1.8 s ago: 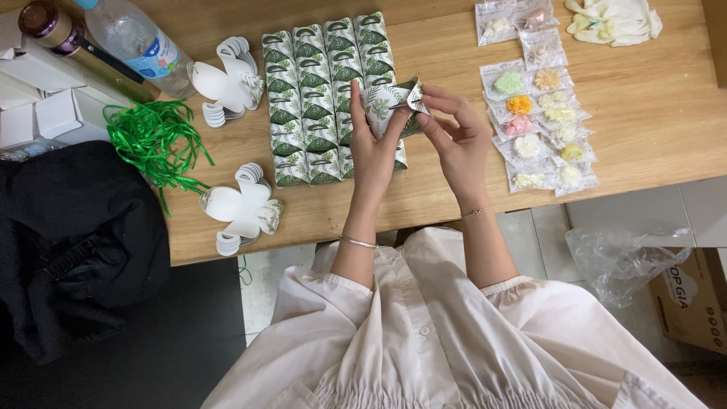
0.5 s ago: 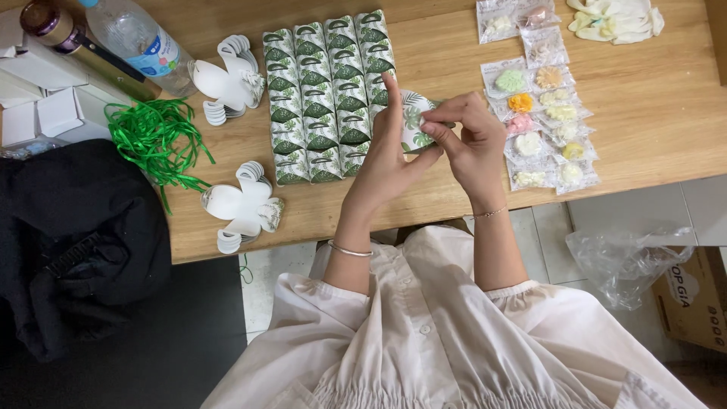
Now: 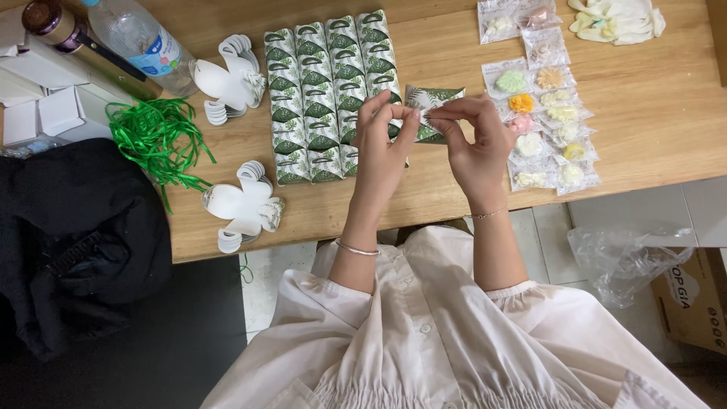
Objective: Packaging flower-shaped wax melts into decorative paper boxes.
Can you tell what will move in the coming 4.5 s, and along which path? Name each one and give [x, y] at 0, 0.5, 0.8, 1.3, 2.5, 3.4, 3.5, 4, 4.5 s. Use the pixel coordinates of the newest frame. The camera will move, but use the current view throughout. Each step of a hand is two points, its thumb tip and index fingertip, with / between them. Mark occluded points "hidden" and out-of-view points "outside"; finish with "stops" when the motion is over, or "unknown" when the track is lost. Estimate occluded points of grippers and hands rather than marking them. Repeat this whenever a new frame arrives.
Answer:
green leaf-patterned paper box: [432, 115] [427, 128] [393, 155] [330, 213] [298, 202] stops
green leaf-patterned paper box: [243, 206] [243, 206] [243, 206] [243, 206] [241, 203] [267, 158] [337, 147] [442, 185] [435, 186]
left hand: [418, 116]/[413, 119] [413, 116]/[392, 98] [410, 182]/[377, 113] [326, 226]/[309, 198] [266, 212]/[255, 204] [289, 170]/[287, 156] [366, 175]/[364, 159] [476, 233]/[473, 201] [440, 240]/[446, 211]
right hand: [437, 118]/[450, 107] [439, 117]/[457, 107] [390, 149]/[396, 138] [316, 208]/[313, 201] [360, 174]/[354, 171] [368, 147]/[353, 143] [388, 146]/[370, 138] [466, 187]/[463, 186] [490, 162]/[488, 160]

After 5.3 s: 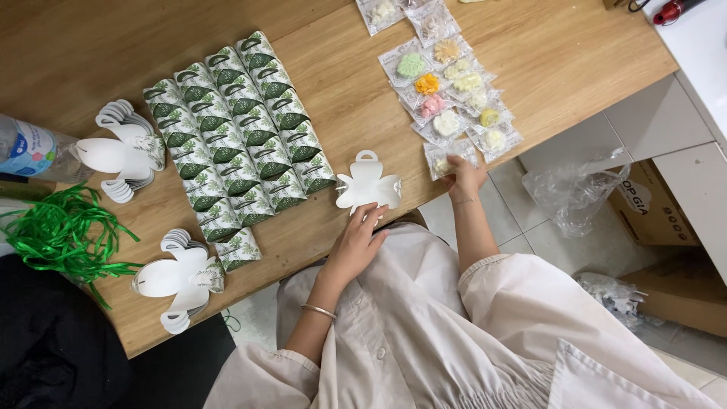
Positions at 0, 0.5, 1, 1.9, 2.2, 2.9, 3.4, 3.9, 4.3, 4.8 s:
green leaf-patterned paper box: [368, 187] [368, 187] [368, 187] [368, 187] [368, 187] [368, 187] [368, 187] [366, 195] [348, 153] [313, 139]
packet with cream wax melt: [450, 160] [354, 126] [255, 169] [286, 184] [301, 184] [277, 169] [308, 119] [376, 115] [341, 136] [291, 159]
left hand: [386, 233]/[386, 207] [354, 161]/[317, 99] [289, 191]/[256, 139] [300, 204]/[262, 145] [307, 201]/[260, 144] [289, 166]/[209, 129] [291, 147]/[270, 124] [342, 202]/[320, 186] [297, 155]/[287, 160] [238, 157]/[242, 143]
right hand: [450, 156]/[466, 154] [376, 137]/[379, 121] [288, 162]/[293, 76] [312, 149]/[311, 120] [330, 146]/[323, 134] [314, 161]/[298, 138] [328, 122]/[329, 128] [399, 101]/[408, 113] [364, 120]/[371, 121] [305, 148]/[303, 137]

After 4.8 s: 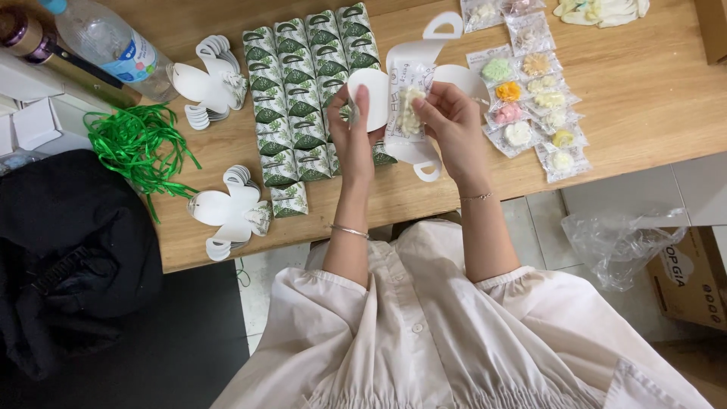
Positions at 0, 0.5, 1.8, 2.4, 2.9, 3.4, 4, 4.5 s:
green leaf-patterned paper box: [410, 102] [418, 105] [415, 117] [420, 105] [425, 106] [430, 110] [412, 122] [416, 118]
packet with cream wax melt: [409, 105] [412, 97] [407, 126] [422, 117] hidden hidden hidden hidden
left hand: [352, 95]/[353, 86] [408, 120]/[388, 94] [402, 110]/[395, 97] [398, 110]/[404, 96] [400, 105]/[414, 93] [417, 116]/[369, 61] [410, 108]/[411, 83] [426, 112]/[416, 102]
right hand: [419, 100]/[418, 90] [417, 105]/[428, 95] [405, 199]/[414, 74] [405, 149]/[420, 67] [426, 100]/[421, 81] [441, 91]/[430, 84] [419, 111]/[410, 99] [421, 111]/[450, 69]

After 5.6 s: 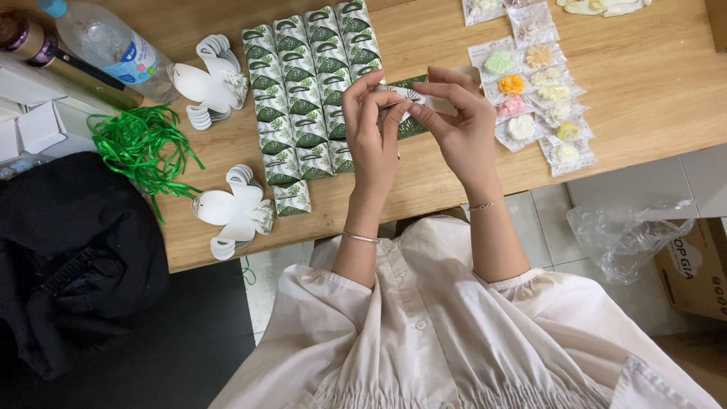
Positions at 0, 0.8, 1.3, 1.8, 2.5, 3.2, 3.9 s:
green leaf-patterned paper box: [409, 108] [396, 100] [399, 102] [399, 103] [390, 113] [347, 186] [336, 191]
left hand: [405, 102]/[400, 101] [401, 110]/[355, 63] [411, 111]/[352, 61] [416, 116]/[348, 64] [403, 139]/[379, 71] [250, 188]/[232, 171] [301, 213]/[305, 184]
right hand: [411, 109]/[416, 85] [462, 78]/[483, 50] [415, 108]/[424, 65] [410, 111]/[404, 90] [391, 128]/[394, 119] [348, 182]/[346, 180] [338, 190]/[337, 188]

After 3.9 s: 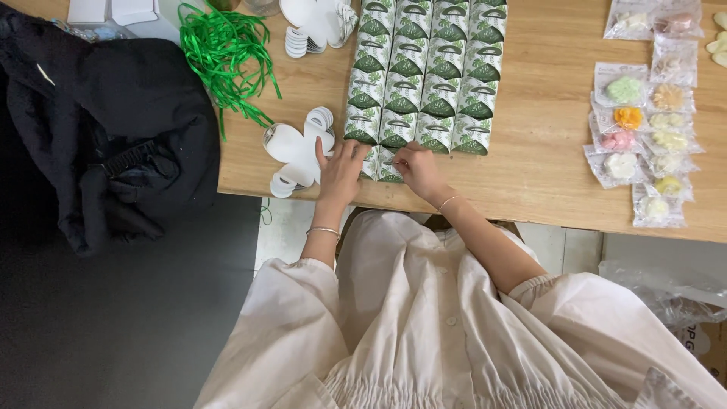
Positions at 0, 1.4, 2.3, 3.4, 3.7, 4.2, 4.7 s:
unfolded petal-shaped paper box: [299, 155] [296, 156] [552, 129] [504, 169] [519, 167] [527, 165] [527, 165]
packet with white flower wax melt: [620, 165] [620, 165] [620, 165] [595, 165] [588, 170] [582, 124] [580, 17]
left hand: [353, 174]/[368, 147] [295, 157]/[300, 156] [531, 183]/[547, 161] [503, 205]/[497, 191] [510, 199]/[502, 181] [550, 139]/[538, 119] [550, 16]/[554, 13]
right hand: [397, 164]/[396, 162] [402, 164]/[398, 160] [560, 129]/[551, 124] [604, 175]/[617, 186] [585, 173]/[594, 183] [575, 142]/[592, 128] [630, 25]/[622, 11]

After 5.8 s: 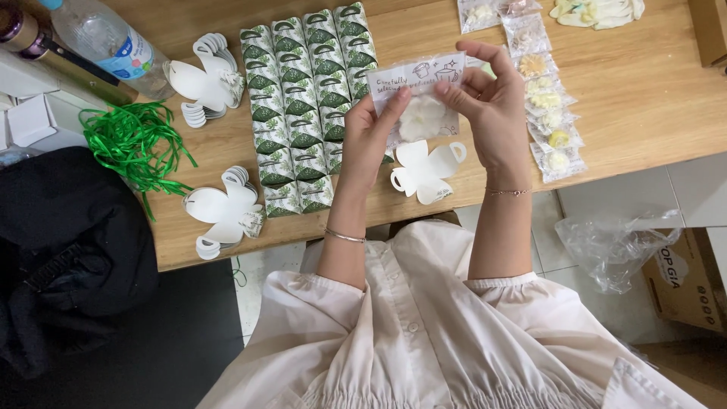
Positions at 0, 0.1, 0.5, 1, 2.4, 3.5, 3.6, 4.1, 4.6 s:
unfolded petal-shaped paper box: [427, 170] [427, 170] [427, 170] [427, 170] [427, 170] [427, 170] [427, 170] [440, 168] [427, 112]
packet with white flower wax melt: [418, 102] [415, 103] [420, 113] [424, 116] [421, 113] [456, 88] [479, 93] [503, 111] [432, 120]
left hand: [401, 95]/[412, 91] [397, 95]/[407, 93] [428, 121]/[385, 64] [434, 142]/[421, 82] [425, 126]/[410, 103] [420, 102]/[415, 95] [420, 107]/[393, 94] [424, 143]/[422, 135] [373, 99]/[378, 101]
right hand: [440, 87]/[460, 47] [435, 88]/[459, 41] [436, 89]/[449, 60] [451, 86]/[455, 70] [454, 86]/[458, 71] [466, 91]/[474, 100] [492, 92]/[497, 99] [516, 109]/[521, 115] [439, 113]/[446, 113]

